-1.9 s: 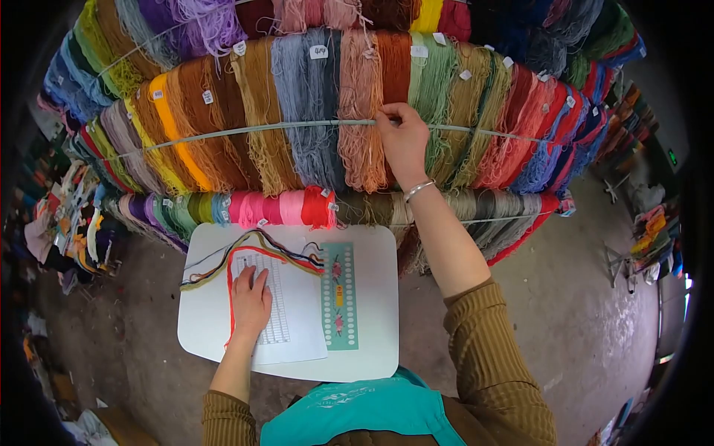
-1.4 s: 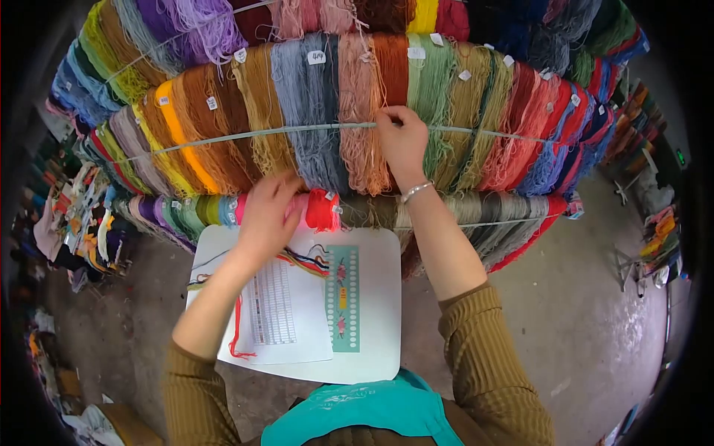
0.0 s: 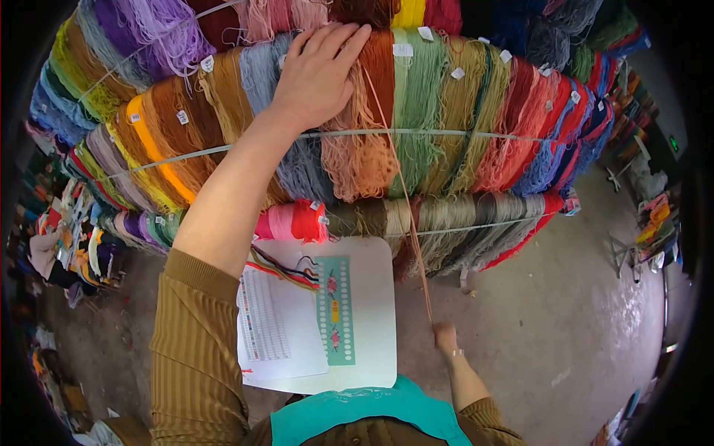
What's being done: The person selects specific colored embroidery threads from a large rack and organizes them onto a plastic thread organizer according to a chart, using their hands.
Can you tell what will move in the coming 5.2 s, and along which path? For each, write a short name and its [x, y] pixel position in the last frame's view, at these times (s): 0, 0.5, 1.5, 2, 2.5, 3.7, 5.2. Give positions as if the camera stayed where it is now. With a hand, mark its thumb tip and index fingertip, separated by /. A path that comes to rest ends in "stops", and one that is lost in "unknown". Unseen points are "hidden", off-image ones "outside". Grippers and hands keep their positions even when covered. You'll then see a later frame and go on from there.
bunch of peach-orange embroidery threads: [409, 212] [436, 320] [380, 146] [379, 143] [381, 135] [386, 134] [427, 361]
left hand: [343, 72]/[369, 28] [347, 72]/[369, 30] [344, 72]/[367, 29] [344, 71]/[367, 29] [345, 72]/[368, 28] [359, 72]/[367, 28] [362, 82]/[367, 26]
right hand: [434, 335]/[434, 335] [430, 268]/[428, 267] [379, 133]/[386, 135] [385, 135]/[387, 136] [380, 127]/[383, 126] [387, 132]/[391, 133] [438, 378]/[440, 381]

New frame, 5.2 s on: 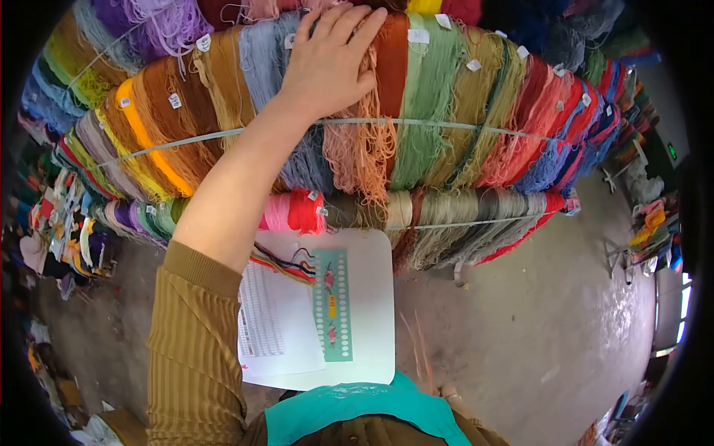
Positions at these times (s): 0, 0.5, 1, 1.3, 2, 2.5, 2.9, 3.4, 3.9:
bunch of peach-orange embroidery threads: [422, 355] [405, 159] [390, 141] [395, 141] [416, 161] [416, 202] [407, 210] [433, 367] [444, 343]
left hand: [373, 67]/[383, 8] [371, 70]/[390, 13] [369, 69]/[383, 13] [368, 68]/[382, 13] [375, 63]/[383, 13] [378, 61]/[393, 14] [378, 62]/[393, 13] [379, 60]/[386, 7] [438, 298]/[456, 280]
right hand: [432, 372]/[435, 375] [394, 153]/[398, 150] [382, 121]/[385, 129] [394, 132]/[397, 143] [418, 164]/[416, 166] [424, 193]/[417, 188] [412, 222]/[404, 224] [444, 403]/[442, 405] [444, 315]/[440, 318]

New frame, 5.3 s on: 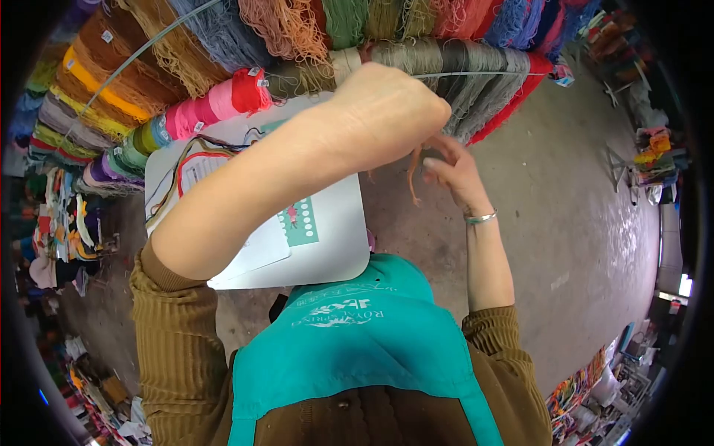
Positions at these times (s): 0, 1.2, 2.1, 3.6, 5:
bunch of peach-orange embroidery threads: [414, 165] hidden hidden [287, 156] [294, 172]
left hand: [412, 126]/[408, 116] [354, 208]/[348, 207] [376, 207]/[371, 202] [281, 152]/[276, 131] [264, 168]/[270, 169]
right hand: [426, 168]/[429, 146] [270, 66]/[286, 61] outside [288, 166]/[284, 144] [274, 164]/[275, 160]

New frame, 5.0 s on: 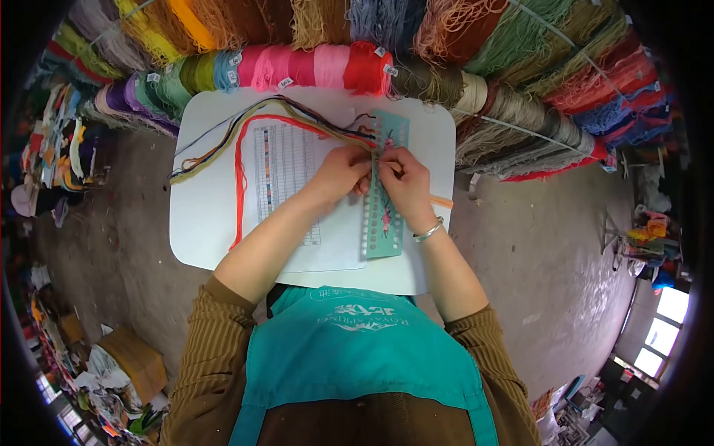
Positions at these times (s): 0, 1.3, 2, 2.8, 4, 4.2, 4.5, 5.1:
bunch of peach-orange embroidery threads: [404, 182] [401, 181] [373, 157] [299, 171] [271, 129] [275, 120] stops
left hand: [368, 165]/[374, 167] [367, 167]/[368, 180] [330, 154]/[340, 151] [303, 174]/[298, 164] [193, 142]/[195, 133] [256, 181]/[257, 157] [262, 184]/[258, 138] [259, 177]/[259, 145]
right hand: [383, 165]/[385, 161] [367, 164]/[379, 161] [368, 151]/[377, 153] [370, 172]/[371, 163] [361, 171]/[368, 157] [359, 170]/[367, 158] [359, 166]/[368, 157] [362, 161]/[371, 154]

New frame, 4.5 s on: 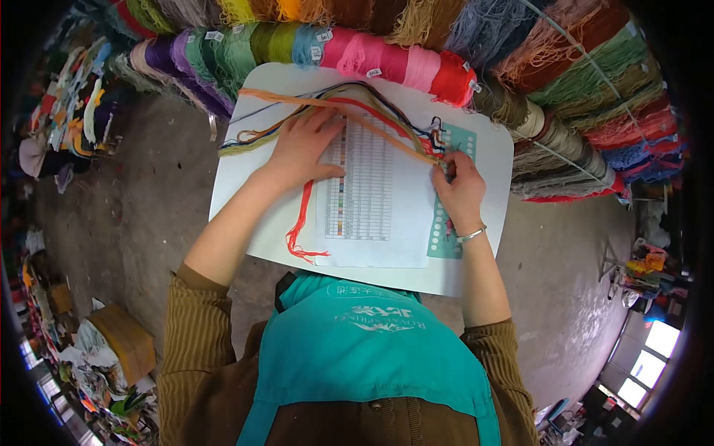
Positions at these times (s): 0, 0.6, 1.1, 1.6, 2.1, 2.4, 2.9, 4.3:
left hand: [336, 171]/[342, 123] [335, 163]/[342, 130] [352, 165]/[357, 141] [368, 170]/[376, 144] [376, 172]/[383, 145] stops
right hand: [438, 169]/[447, 163] [440, 165]/[449, 160] [441, 165]/[449, 159] [441, 165]/[450, 159] [526, 78]/[524, 75] [574, 6]/[576, 2] [575, 11]/[577, 12] [580, 27]/[582, 30]

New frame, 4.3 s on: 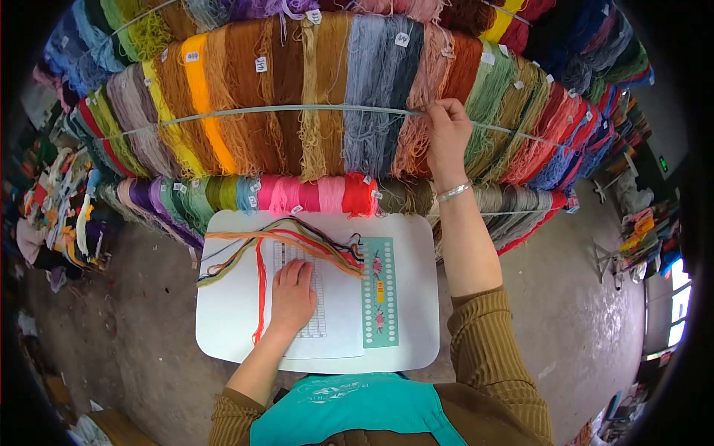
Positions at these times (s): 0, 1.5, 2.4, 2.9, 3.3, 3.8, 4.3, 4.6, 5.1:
left hand: [310, 289]/[308, 266] [382, 288]/[389, 278] [460, 319]/[459, 316] [387, 286]/[386, 272] [355, 283]/[359, 277] [360, 288]/[361, 274] [366, 286]/[368, 280] [363, 286]/[366, 284] [366, 288]/[370, 292]
right hand: [432, 103]/[434, 104] [479, 356]/[478, 363] [450, 340]/[462, 284] [393, 293]/[395, 283] [374, 273]/[376, 271] [375, 282]/[378, 279] [376, 284]/[379, 281] [373, 286]/[375, 281] [365, 283]/[370, 277]

